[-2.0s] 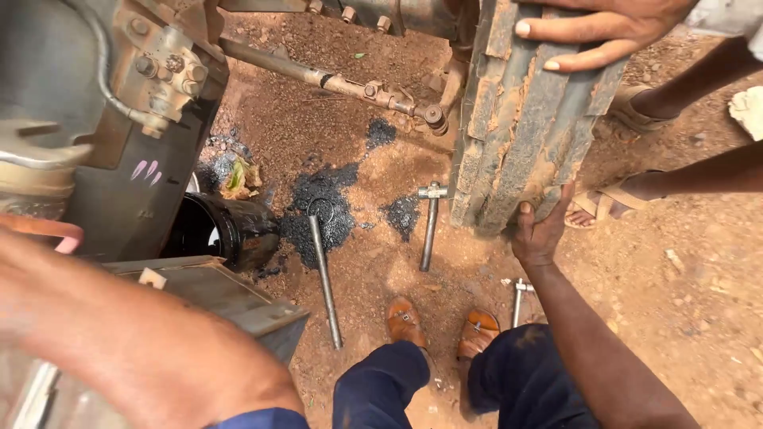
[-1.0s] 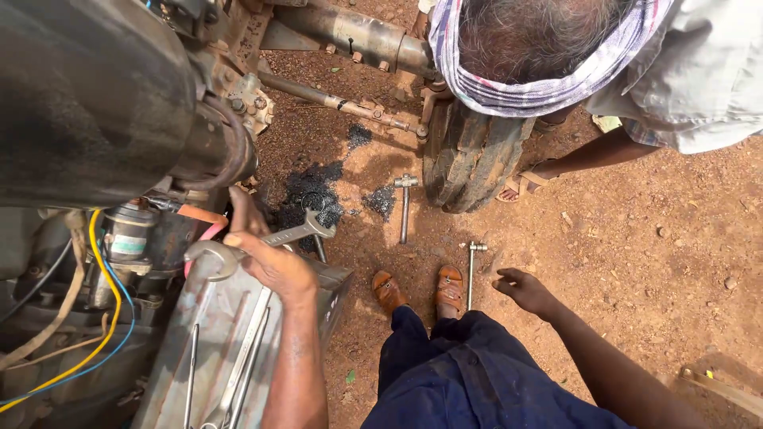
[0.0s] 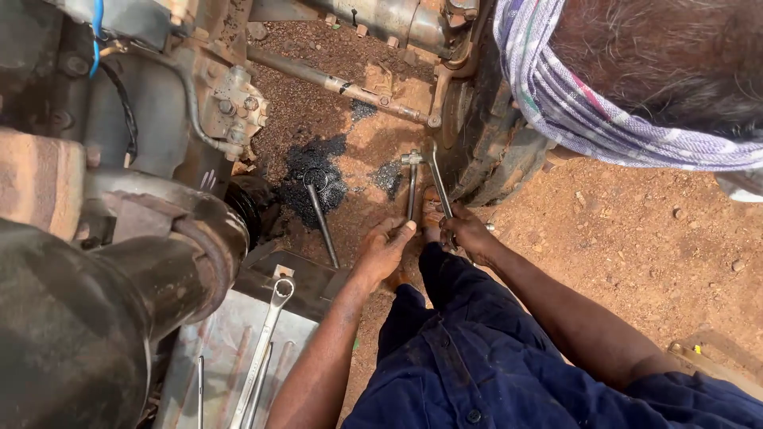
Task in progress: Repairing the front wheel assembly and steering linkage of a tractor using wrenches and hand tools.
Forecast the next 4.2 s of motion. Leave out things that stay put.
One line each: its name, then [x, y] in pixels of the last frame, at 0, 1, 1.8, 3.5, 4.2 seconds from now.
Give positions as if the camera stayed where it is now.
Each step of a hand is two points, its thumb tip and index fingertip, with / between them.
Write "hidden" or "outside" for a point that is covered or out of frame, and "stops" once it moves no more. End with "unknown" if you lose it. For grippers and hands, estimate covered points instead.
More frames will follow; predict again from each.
steel open-end wrench: [442, 193] [421, 160] [410, 150] [414, 155] [411, 156]
left hand: [411, 224]/[403, 221] [421, 192]/[414, 192] [412, 166]/[397, 166] [432, 169]/[410, 160] [426, 183]/[415, 176]
right hand: [442, 226]/[433, 212] [419, 181]/[419, 166] [400, 178]/[412, 163] [398, 196]/[393, 191] [405, 221]/[406, 218]

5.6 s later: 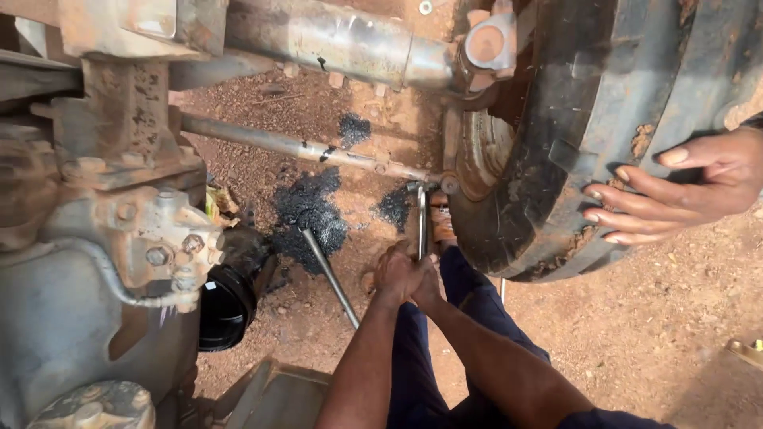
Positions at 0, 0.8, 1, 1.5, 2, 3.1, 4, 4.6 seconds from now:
steel open-end wrench: [421, 236] [430, 226] [422, 213] [420, 213] [417, 213] [425, 229] [414, 225] [429, 224]
left hand: [428, 252]/[403, 238] [434, 232]/[426, 227] [431, 225]/[427, 222] [425, 223]/[414, 215] [419, 231]/[410, 217] [424, 196]/[417, 183] [420, 222]/[400, 194] [432, 188]/[426, 186]
right hand: [409, 261]/[402, 260] [426, 264]/[424, 246] [419, 257]/[422, 238] [404, 251]/[411, 238] [402, 240]/[400, 235] [419, 256]/[413, 255] [398, 278]/[398, 272] [430, 256]/[416, 252]

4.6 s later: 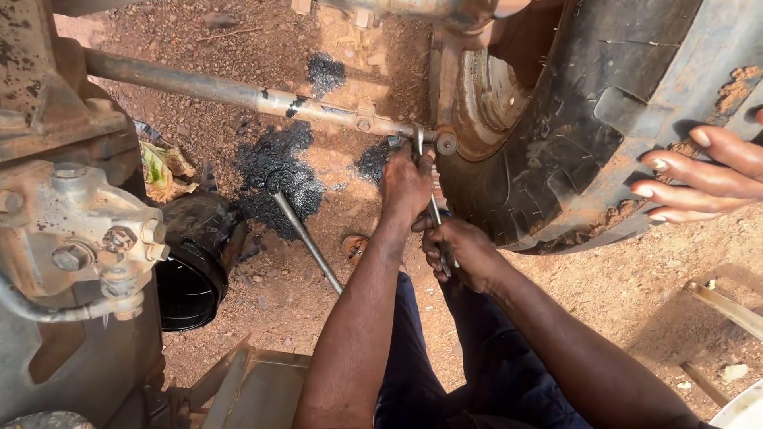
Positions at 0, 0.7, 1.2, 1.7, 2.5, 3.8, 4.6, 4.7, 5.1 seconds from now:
steel open-end wrench: [430, 200] [426, 203] [413, 194] [418, 211] [417, 177] [417, 198] [437, 200] [437, 202] [429, 201]
left hand: [433, 158]/[425, 156] [432, 161]/[426, 152] [423, 164]/[420, 150] [420, 180]/[402, 152] [416, 166]/[403, 139] [416, 183]/[405, 163] [441, 173]/[420, 159] [441, 172]/[421, 156] [437, 174]/[414, 152]
right hand: [433, 239]/[416, 234] [419, 241]/[409, 236] [401, 223]/[400, 220] [404, 248]/[402, 249] [406, 217]/[401, 218] [397, 223]/[397, 218] [436, 235]/[432, 232] [437, 237]/[433, 234] [422, 235]/[418, 231]

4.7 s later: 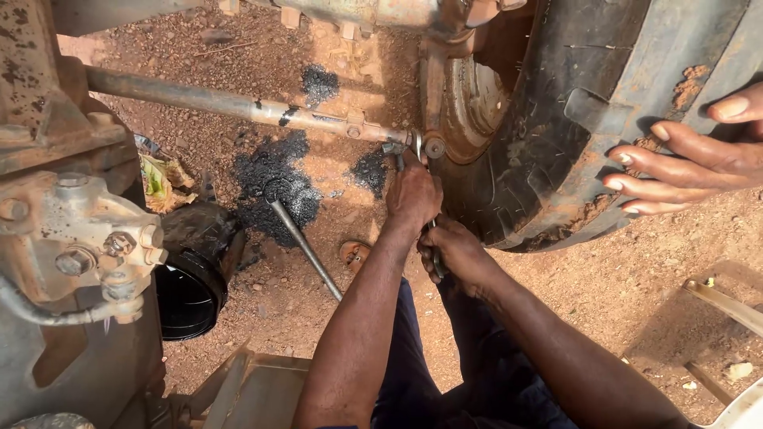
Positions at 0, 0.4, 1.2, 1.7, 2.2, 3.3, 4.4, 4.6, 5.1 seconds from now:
steel open-end wrench: [428, 205] [421, 204] [419, 221] [422, 201] [403, 220] [506, 297] [666, 363] [670, 332] [694, 312]
left hand: [431, 176]/[411, 161] [428, 178]/[405, 157] [421, 197]/[394, 165] [426, 168]/[407, 157] [402, 202]/[394, 199] outside outside outside outside
right hand: [428, 238]/[424, 236] [414, 237]/[410, 233] [412, 265]/[407, 256] [418, 234]/[408, 230] [398, 264]/[397, 256] [523, 330]/[515, 320] [665, 323]/[654, 315] [693, 360]/[685, 349] [714, 333]/[710, 332]

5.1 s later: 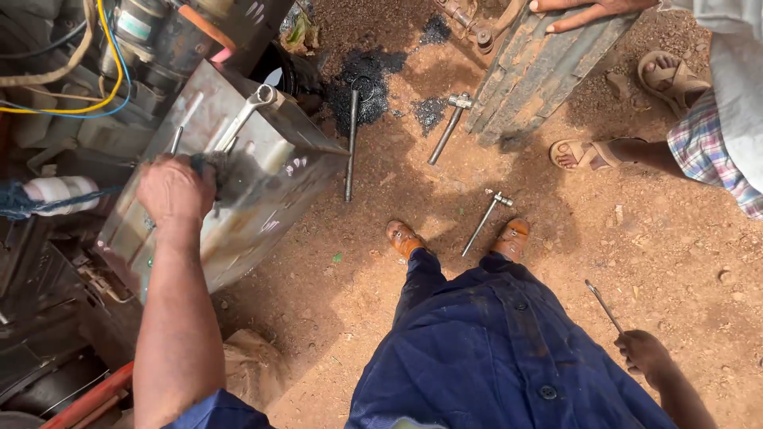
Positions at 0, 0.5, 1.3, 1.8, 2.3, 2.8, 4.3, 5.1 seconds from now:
steel open-end wrench: [610, 317] [595, 319] [544, 297] [547, 223] [472, 249] [550, 300] [529, 373] [545, 362]
long steel ring spanner: [229, 136] [219, 147] [213, 155] [338, 222] [480, 277] [545, 312] [526, 382] [544, 367]
green-handled screwdriver: [192, 209] [192, 209] [192, 209] [192, 209] [192, 209] [192, 209] [203, 184] [211, 167]
thin steel rod tool: [174, 148] [174, 148] [174, 148] [174, 148] [174, 148] [174, 148] [213, 170] [232, 143]
blue-green cleaning rag: [191, 181] [146, 214] [143, 214] [250, 245] [360, 209] [148, 244] [172, 208] [199, 192]
left hand: [207, 165]/[184, 170] [177, 198]/[171, 187] [167, 200]/[161, 181] [266, 237]/[266, 229] [392, 227]/[401, 218] [198, 221]/[184, 196] [198, 197]/[188, 192] [209, 174]/[209, 166]
right hand: [617, 341]/[615, 343] [605, 344]/[605, 349] [557, 324]/[555, 317] [522, 247]/[524, 255] [462, 274]/[449, 259] [533, 317]/[531, 314] [516, 369]/[516, 371] [527, 365]/[536, 379]

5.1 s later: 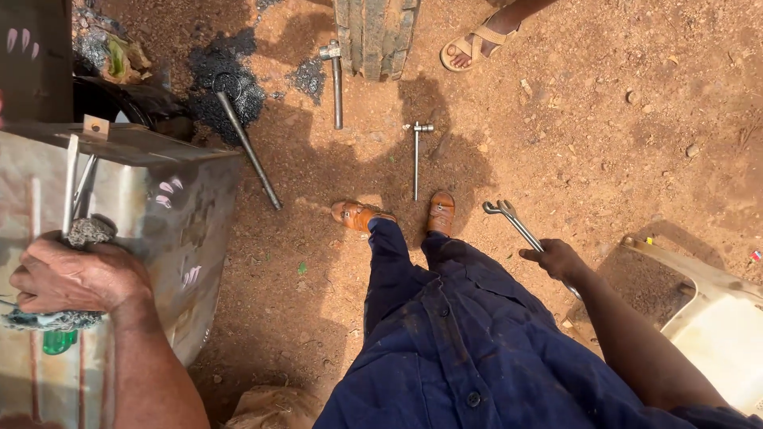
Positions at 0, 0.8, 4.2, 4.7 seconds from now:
steel open-end wrench: [533, 242] [507, 216] hidden hidden
long steel ring spanner: [534, 247] [507, 218] hidden hidden
green-handled screwdriver: [72, 244] [50, 303] [345, 129] [367, 138]
thin steel rod tool: [81, 203] hidden [348, 107] [363, 117]
blue-green cleaning rag: [69, 280] [53, 265] [342, 139] [373, 154]
steel-handled hammer: [336, 83] [336, 83] [336, 83] [350, 97]
left hand: [72, 253]/[66, 243] [54, 266]/[60, 271] [353, 125]/[347, 124] [378, 135]/[376, 139]
right hand: [519, 253]/[533, 262] [498, 228]/[518, 236] unknown

